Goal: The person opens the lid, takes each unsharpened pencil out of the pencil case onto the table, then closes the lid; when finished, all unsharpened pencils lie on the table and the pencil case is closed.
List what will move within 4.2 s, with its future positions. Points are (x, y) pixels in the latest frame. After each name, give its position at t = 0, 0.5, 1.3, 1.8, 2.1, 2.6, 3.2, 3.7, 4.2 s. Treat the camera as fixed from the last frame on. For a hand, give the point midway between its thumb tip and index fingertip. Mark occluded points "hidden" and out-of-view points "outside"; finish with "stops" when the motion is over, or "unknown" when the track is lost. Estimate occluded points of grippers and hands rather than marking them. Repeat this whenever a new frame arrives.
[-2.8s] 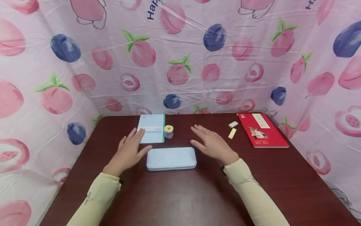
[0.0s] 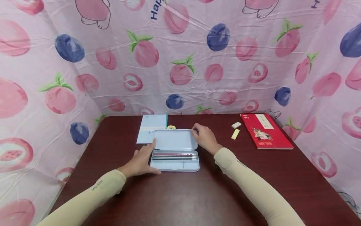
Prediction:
teal pencil: hidden hidden hidden (170, 155) (171, 153) (186, 152) (221, 152) stops
right hand: (194, 131) (195, 131) (194, 158) (195, 158) (194, 158) (208, 154) (241, 155) (241, 155) (238, 155)

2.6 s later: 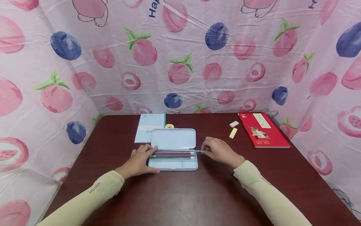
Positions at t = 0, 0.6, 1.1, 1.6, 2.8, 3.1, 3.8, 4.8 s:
teal pencil: (187, 151) (220, 151) stops
dark green pencil: hidden hidden hidden hidden hidden (173, 157) (173, 157) (194, 153)
right hand: (206, 153) (239, 154) (239, 154) (236, 154) (195, 157) (195, 157) (196, 157) (213, 154)

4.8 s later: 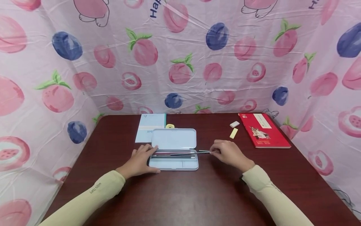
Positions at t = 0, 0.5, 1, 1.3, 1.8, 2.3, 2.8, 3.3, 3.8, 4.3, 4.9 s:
dark green pencil: (195, 153) (216, 155) (222, 159) (222, 160) (221, 160) (240, 162) stops
red pencil: hidden hidden hidden hidden hidden hidden hidden (173, 154) (174, 154) (178, 153) (194, 155)
right hand: (214, 154) (235, 157) (245, 161) (243, 162) (241, 161) (212, 152) (195, 155) (195, 156) (195, 155) (199, 154) (215, 157)

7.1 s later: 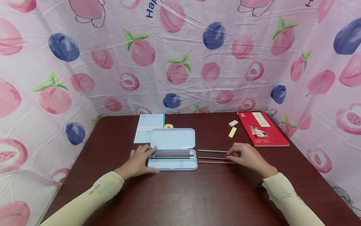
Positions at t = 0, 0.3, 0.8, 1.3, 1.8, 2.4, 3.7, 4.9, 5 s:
red pencil: hidden hidden hidden (169, 154) (168, 154) (167, 153) (210, 150) (216, 144) (216, 144)
right hand: (230, 158) (207, 153) (193, 156) (193, 156) (193, 156) (193, 157) (231, 153) (235, 147) (236, 148)

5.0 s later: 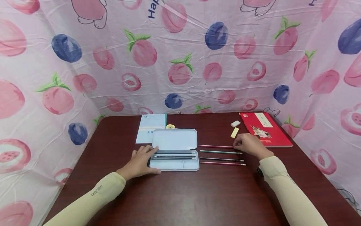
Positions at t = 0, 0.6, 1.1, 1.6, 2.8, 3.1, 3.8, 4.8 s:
black pencil: hidden hidden hidden (172, 157) (172, 157) (171, 157) (185, 157) (221, 164)
right hand: (238, 149) (218, 147) (198, 155) (195, 157) (194, 158) (194, 157) (209, 158) (243, 166)

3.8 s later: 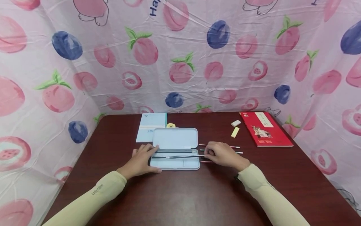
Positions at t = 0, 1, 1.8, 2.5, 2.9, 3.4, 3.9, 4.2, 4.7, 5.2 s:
black pencil: (188, 157) (226, 164) (228, 170) (217, 167) stops
right hand: (209, 157) (244, 166) (246, 170) (232, 159) (206, 153) (196, 155) (194, 157) stops

